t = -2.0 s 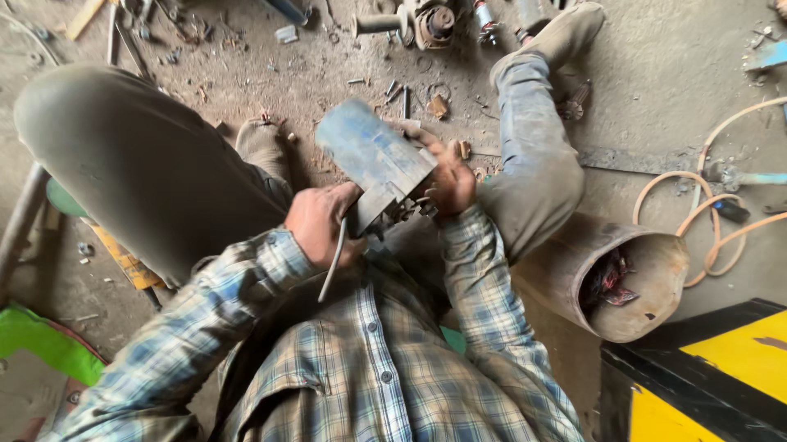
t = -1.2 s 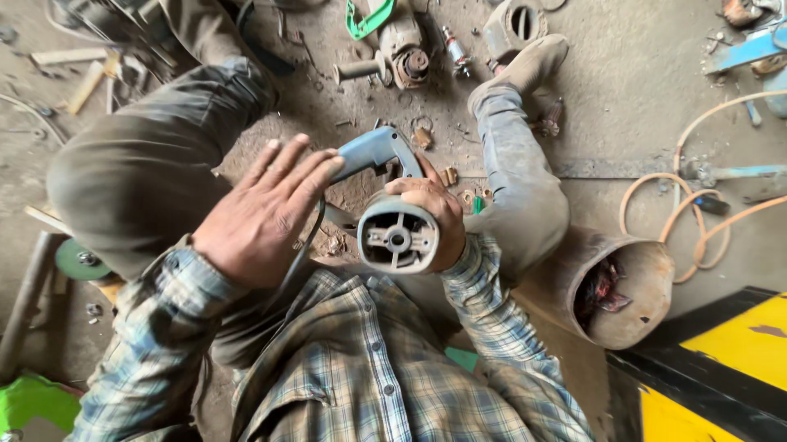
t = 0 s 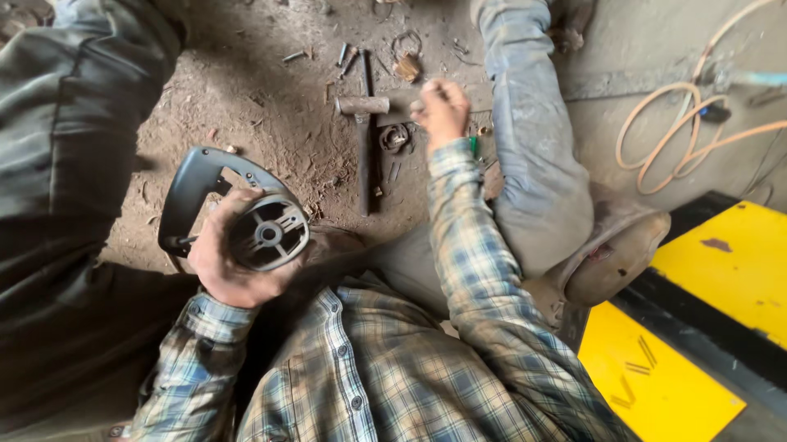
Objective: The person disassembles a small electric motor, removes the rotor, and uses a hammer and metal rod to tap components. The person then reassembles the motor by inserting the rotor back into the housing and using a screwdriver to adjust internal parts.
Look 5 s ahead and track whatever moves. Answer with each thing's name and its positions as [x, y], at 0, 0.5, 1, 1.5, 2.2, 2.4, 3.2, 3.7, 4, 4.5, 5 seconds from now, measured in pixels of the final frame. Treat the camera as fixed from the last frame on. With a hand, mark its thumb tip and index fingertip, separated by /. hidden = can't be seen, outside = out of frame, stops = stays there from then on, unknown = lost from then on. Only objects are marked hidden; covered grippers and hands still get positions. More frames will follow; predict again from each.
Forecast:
blue-grey motor housing with handle: [252, 221] [278, 229] [259, 263] [216, 266] [147, 260] [201, 241] [209, 256] [252, 250] [247, 251] [312, 246] [354, 258]
hammer with metal pipe handle: [364, 138] [364, 138] [364, 138] [354, 148] [525, 165] [462, 216] [456, 226] [550, 224] [422, 241] [464, 221] [415, 230]
left hand: [304, 247]/[242, 195] [321, 253]/[280, 204] [314, 279]/[253, 243] [282, 271]/[205, 241] [236, 250]/[118, 227] [274, 236]/[180, 215] [250, 255]/[61, 226] [265, 271]/[56, 225] [283, 253]/[134, 177] [280, 272]/[63, 168] [390, 294]/[239, 210]
right hand: [420, 88]/[422, 81] [361, 92]/[372, 89] [384, 57]/[393, 57] [358, 156]/[373, 150] [520, 118]/[502, 109] [465, 162]/[444, 165] [418, 213]/[423, 187] [493, 198]/[502, 193] [386, 239]/[398, 208] [422, 228]/[427, 185] [376, 277]/[372, 204]

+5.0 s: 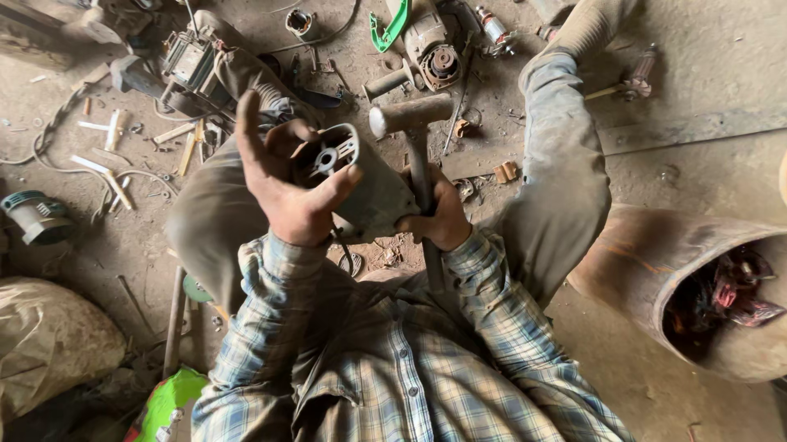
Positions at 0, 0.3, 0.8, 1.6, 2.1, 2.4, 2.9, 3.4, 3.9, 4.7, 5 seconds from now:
blue-grey motor housing with handle: [359, 182] [386, 182] [333, 186] [274, 177] [295, 181] [274, 181] [276, 181] [281, 190] [290, 188] [362, 186] [377, 181]
hammer with metal pipe handle: [421, 172] [430, 173] [457, 174] [679, 199] [671, 184] [430, 204] [421, 198] [425, 180] [402, 156] stops
left hand: [351, 171]/[256, 100] [367, 210]/[340, 102] [348, 204]/[278, 110] [296, 196]/[177, 119] [319, 200]/[201, 128] [316, 200]/[203, 127] [305, 189]/[193, 137] [211, 194]/[169, 133] [219, 179]/[202, 131] [329, 151]/[319, 129] [365, 164]/[361, 144]
right hand: [400, 226]/[404, 171] [428, 209]/[412, 177] [440, 186]/[446, 179] [599, 182]/[610, 179] [581, 180]/[589, 179] [410, 220]/[415, 211] [408, 216]/[415, 207] [404, 203]/[422, 159] [345, 232]/[361, 159] [369, 212]/[392, 174] [402, 210]/[402, 173]

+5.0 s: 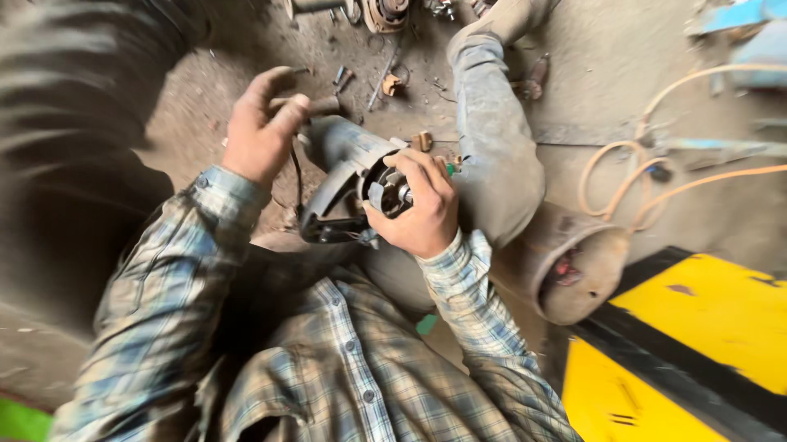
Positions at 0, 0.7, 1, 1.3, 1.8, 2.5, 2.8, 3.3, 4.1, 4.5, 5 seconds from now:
blue-grey motor housing with handle: [350, 160] [356, 181] [348, 170] [346, 163] [349, 167] [351, 167] [348, 157] [338, 149] [329, 130] [328, 134] [320, 128]
left hand: [305, 120]/[292, 87] [367, 217]/[361, 176] [357, 213]/[346, 174] [362, 222]/[337, 182] [356, 235]/[343, 197] [351, 214]/[344, 193] [353, 199]/[343, 182] [347, 190]/[335, 174] [347, 188]/[327, 164] [341, 179]/[328, 163] [338, 180]/[325, 160]
right hand: [373, 200]/[393, 161] [388, 201]/[390, 155] [384, 203]/[386, 162] [380, 210]/[386, 182] [375, 211]/[382, 174] [362, 208]/[362, 180] [363, 197]/[360, 162] [369, 191]/[370, 144] [389, 171]/[397, 147] [395, 170]/[394, 146] [395, 165]/[394, 138]

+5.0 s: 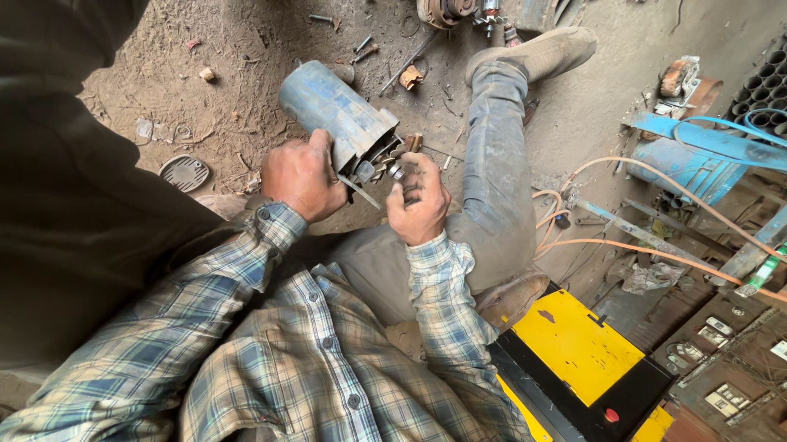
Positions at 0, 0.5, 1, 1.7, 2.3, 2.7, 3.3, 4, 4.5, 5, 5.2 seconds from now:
blue-grey motor housing with handle: [336, 114] [348, 123] [345, 126] [340, 134] [372, 143] [313, 112] [183, 36] outside outside [197, 3] outside
hammer with metal pipe handle: [341, 74] [341, 74] [341, 74] [341, 74] [341, 74] [341, 74] [318, 103] [391, 118] [385, 148] [397, 169] [512, 251]
left hand: [330, 172]/[325, 147] [335, 179]/[330, 156] [337, 183]/[331, 157] [337, 186]/[328, 162] [331, 150]/[344, 136] [324, 197]/[380, 83] [467, 203]/[523, 71] [412, 133]/[433, 10] [436, 178]/[457, 45] [440, 175]/[471, 86] [438, 159]/[452, 39]
right hand: [398, 182]/[409, 157] [391, 187]/[406, 168] [370, 192]/[414, 148] [369, 193]/[408, 159] [396, 210]/[437, 177] [406, 239]/[467, 204] [330, 114]/[346, 111] [391, 138]/[391, 139] [394, 172]/[395, 160] [418, 197]/[426, 190] [499, 241]/[501, 243]

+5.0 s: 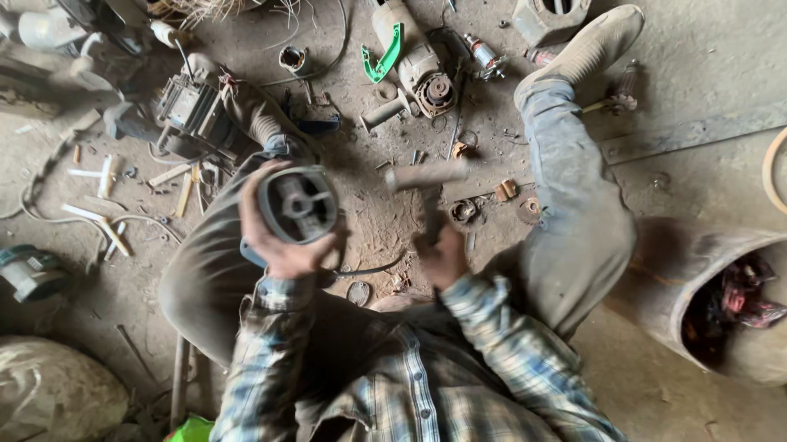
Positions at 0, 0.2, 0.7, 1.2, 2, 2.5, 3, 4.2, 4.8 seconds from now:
blue-grey motor housing with handle: [298, 206] [293, 200] [307, 205] [284, 203] [313, 210] [316, 192] [350, 189] [350, 189] [337, 177]
hammer with metal pipe handle: [430, 209] [606, 203] [584, 209] [577, 212] [565, 231] [653, 256] [477, 226] [457, 234] [439, 229]
left hand: [325, 216]/[265, 169] [297, 212]/[240, 163] [314, 226]/[233, 165] [276, 220]/[186, 177] [307, 244]/[210, 183] [291, 231]/[213, 174] [217, 186]/[157, 142] [332, 250]/[311, 226] [375, 172]/[369, 159]
right hand: [443, 220]/[447, 210] [551, 207]/[559, 206] [541, 217]/[553, 209] [532, 220]/[546, 213] [558, 200]/[580, 194] [504, 212]/[517, 200] [451, 232]/[459, 219] [448, 225]/[445, 223] [429, 222]/[427, 225]

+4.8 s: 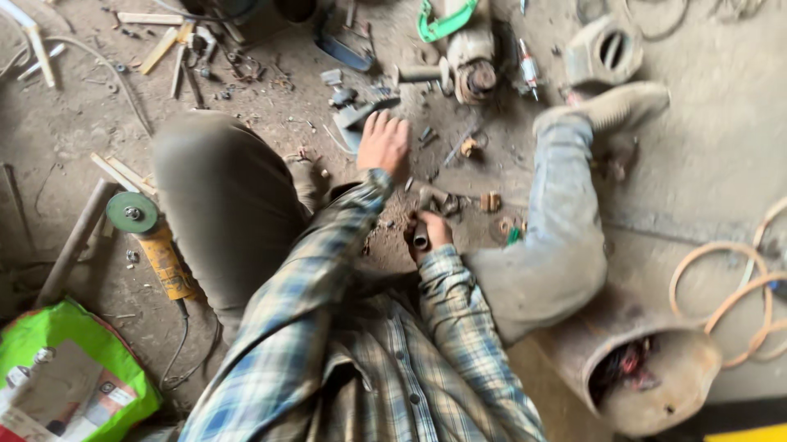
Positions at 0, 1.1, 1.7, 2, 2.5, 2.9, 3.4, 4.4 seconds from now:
blue-grey motor housing with handle: [357, 120] [348, 99] [348, 116] [340, 105] stops
hammer with metal pipe handle: [424, 221] [412, 204] [416, 197] [410, 192] [449, 210] [581, 260] [677, 228] [629, 242]
thin metal rod: [457, 147] [457, 147] [457, 147] [457, 147] [457, 147] [457, 147] [457, 147] [449, 193]
left hand: [400, 138]/[400, 121] [335, 147]/[332, 136] [328, 138]/[316, 131] [347, 174]/[348, 150] [471, 270]/[500, 234] [517, 226]/[537, 198] [434, 148]/[432, 147] [463, 203]/[478, 199]
right hand: [420, 210]/[416, 212] [408, 219]/[421, 199] [406, 210]/[421, 193] [400, 203]/[413, 188] [437, 214]/[453, 198] [530, 275]/[581, 264] [646, 219]/[678, 205] [584, 236]/[614, 232]

